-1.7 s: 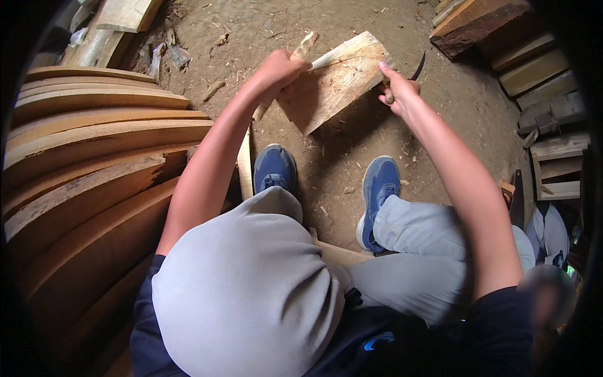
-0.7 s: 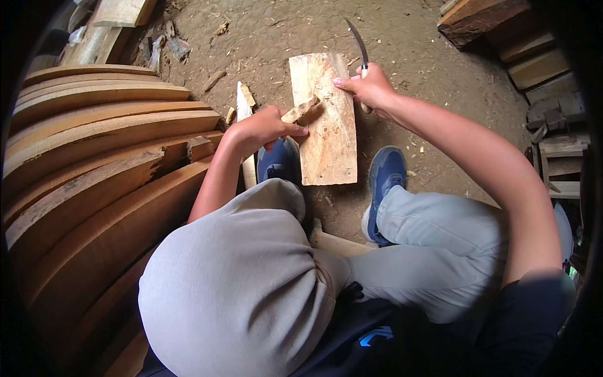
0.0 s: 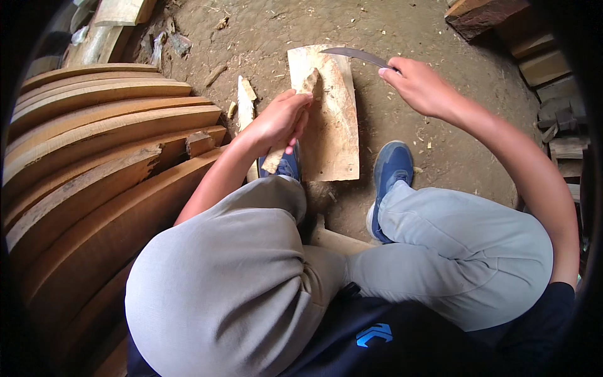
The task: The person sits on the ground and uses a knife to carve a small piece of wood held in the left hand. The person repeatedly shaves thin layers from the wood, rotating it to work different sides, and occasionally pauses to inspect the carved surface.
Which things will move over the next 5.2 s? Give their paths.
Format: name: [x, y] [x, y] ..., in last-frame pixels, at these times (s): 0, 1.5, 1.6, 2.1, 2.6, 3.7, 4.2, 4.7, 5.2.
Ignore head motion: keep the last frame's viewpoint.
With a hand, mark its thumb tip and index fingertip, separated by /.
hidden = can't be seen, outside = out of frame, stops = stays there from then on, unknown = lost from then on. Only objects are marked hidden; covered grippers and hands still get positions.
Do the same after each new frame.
small wooden stick: [291, 122] [303, 138] [306, 137] [309, 140] [308, 141] [314, 138] [322, 137] [322, 137] [316, 138]
curved-blade knife: [386, 65] [358, 84] [356, 81] [361, 86] [352, 88] [363, 88] [363, 89] [355, 84] [359, 83]
left hand: [311, 95]/[310, 110] [319, 102]/[322, 120] [320, 101]/[323, 119] [325, 104]/[323, 124] [322, 103]/[325, 119] [328, 106]/[325, 120] stops
right hand: [383, 69]/[395, 78] [382, 103]/[380, 97] [382, 104]/[378, 97] [364, 90]/[389, 97] [360, 93]/[382, 102] [365, 88]/[392, 101] [368, 95]/[387, 103] [370, 98]/[377, 94] [365, 92]/[375, 90]

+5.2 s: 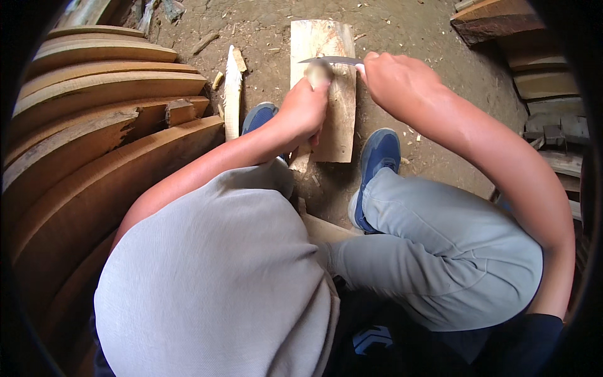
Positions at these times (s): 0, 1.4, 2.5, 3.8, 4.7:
curved-blade knife: [363, 63] [371, 76] [359, 67] [363, 71] [361, 35]
right hand: [368, 73]/[378, 73] [372, 75]/[389, 93] [383, 112]/[376, 88] [366, 74]/[381, 88] [360, 41]/[375, 47]

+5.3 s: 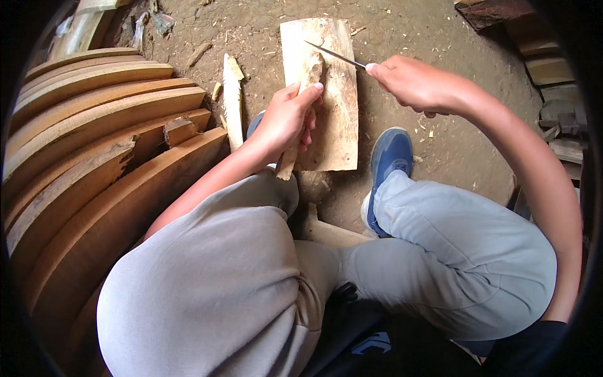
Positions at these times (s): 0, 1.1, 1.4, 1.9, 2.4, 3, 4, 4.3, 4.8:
curved-blade knife: [368, 68] [369, 83] [367, 83] [372, 68] [366, 73] [361, 67] [353, 63] [349, 61] [361, 51]
left hand: [321, 86]/[317, 106] [323, 91]/[316, 107] [328, 103]/[317, 121] [313, 80]/[305, 105] [314, 86]/[309, 111] [313, 104]/[310, 105] [305, 107]/[304, 101] [306, 106]/[305, 101] [311, 105]/[305, 106]
right hand: [370, 66]/[397, 91] [374, 82]/[395, 99] [370, 79]/[393, 98] [376, 65]/[393, 80] [374, 74]/[390, 90] [368, 75]/[386, 85] [386, 110]/[374, 88] [383, 106]/[371, 83] [359, 56]/[389, 72]

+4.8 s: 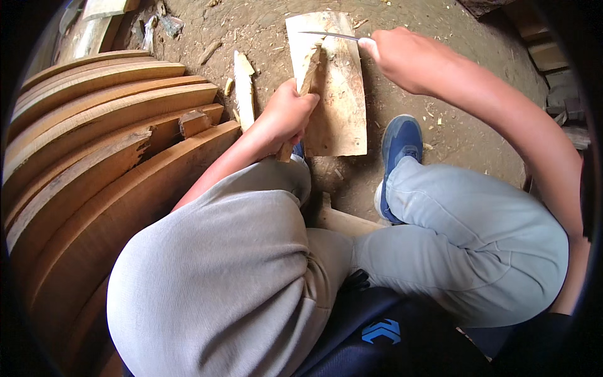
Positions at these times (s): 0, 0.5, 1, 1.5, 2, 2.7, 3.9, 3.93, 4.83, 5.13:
small wooden stick: [300, 102] [301, 102] [303, 102] [309, 105] [306, 102] [316, 102] [311, 102] [311, 102] [295, 106] [291, 104]
curved-blade knife: [363, 40] [367, 51] [372, 52] [373, 60] [372, 56] [376, 54] [369, 44] [370, 45] [374, 61] [374, 56]
left hand: [320, 94]/[315, 95] [324, 89]/[315, 90] [327, 86]/[317, 92] [327, 85]/[321, 96] [322, 85]/[311, 93] [331, 84]/[320, 95] [329, 76]/[327, 97] [329, 76]/[327, 97] [321, 92]/[300, 111] [312, 95]/[296, 111]
right hand: [362, 44]/[392, 58] [367, 51]/[396, 61] [371, 46]/[401, 64] [374, 58]/[405, 75] [375, 62]/[400, 74] [392, 71]/[396, 74] [370, 47]/[395, 59] [371, 49]/[396, 59] [379, 59]/[386, 58] [378, 54]/[390, 52]

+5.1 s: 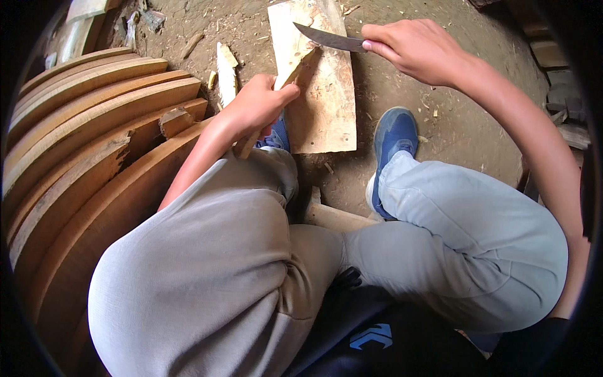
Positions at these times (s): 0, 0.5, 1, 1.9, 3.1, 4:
left hand: [298, 89]/[281, 106] [295, 91]/[281, 106] [294, 90]/[282, 105] [294, 92]/[285, 105] [296, 94]/[282, 103] [302, 85]/[286, 94]
right hand: [370, 44]/[383, 41] [368, 49]/[380, 46] [363, 47]/[360, 39] [369, 45]/[378, 42] [364, 51]/[376, 51] [364, 38]/[377, 47]

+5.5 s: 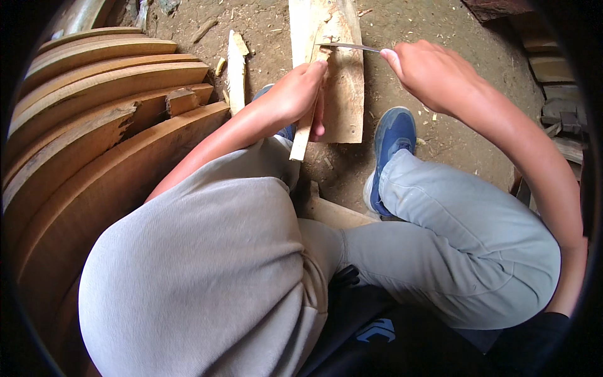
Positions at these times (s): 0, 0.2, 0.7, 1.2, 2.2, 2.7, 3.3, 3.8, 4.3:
small wooden stick: [309, 102] [306, 99] [307, 98] [307, 95] [305, 95] [306, 88] [301, 83] [296, 81] [282, 80]
curved-blade knife: [383, 52] [380, 49] [376, 44] [361, 35] [373, 51] [366, 39] [357, 37] [358, 48] [363, 41]
left hand: [324, 62]/[326, 93] [328, 61]/[321, 88] [328, 65]/[320, 89] [329, 62]/[319, 85] [322, 62]/[319, 89] [322, 52]/[319, 80] [318, 48]/[313, 78] [314, 54]/[312, 75] [306, 52]/[299, 73]
right hand: [389, 52]/[411, 68] [385, 53]/[405, 64] [408, 75]/[399, 67] [383, 58]/[386, 53] [381, 60]/[398, 71] [391, 65]/[387, 61] [390, 83]/[376, 59] [360, 48]/[383, 65] [364, 39]/[376, 48]

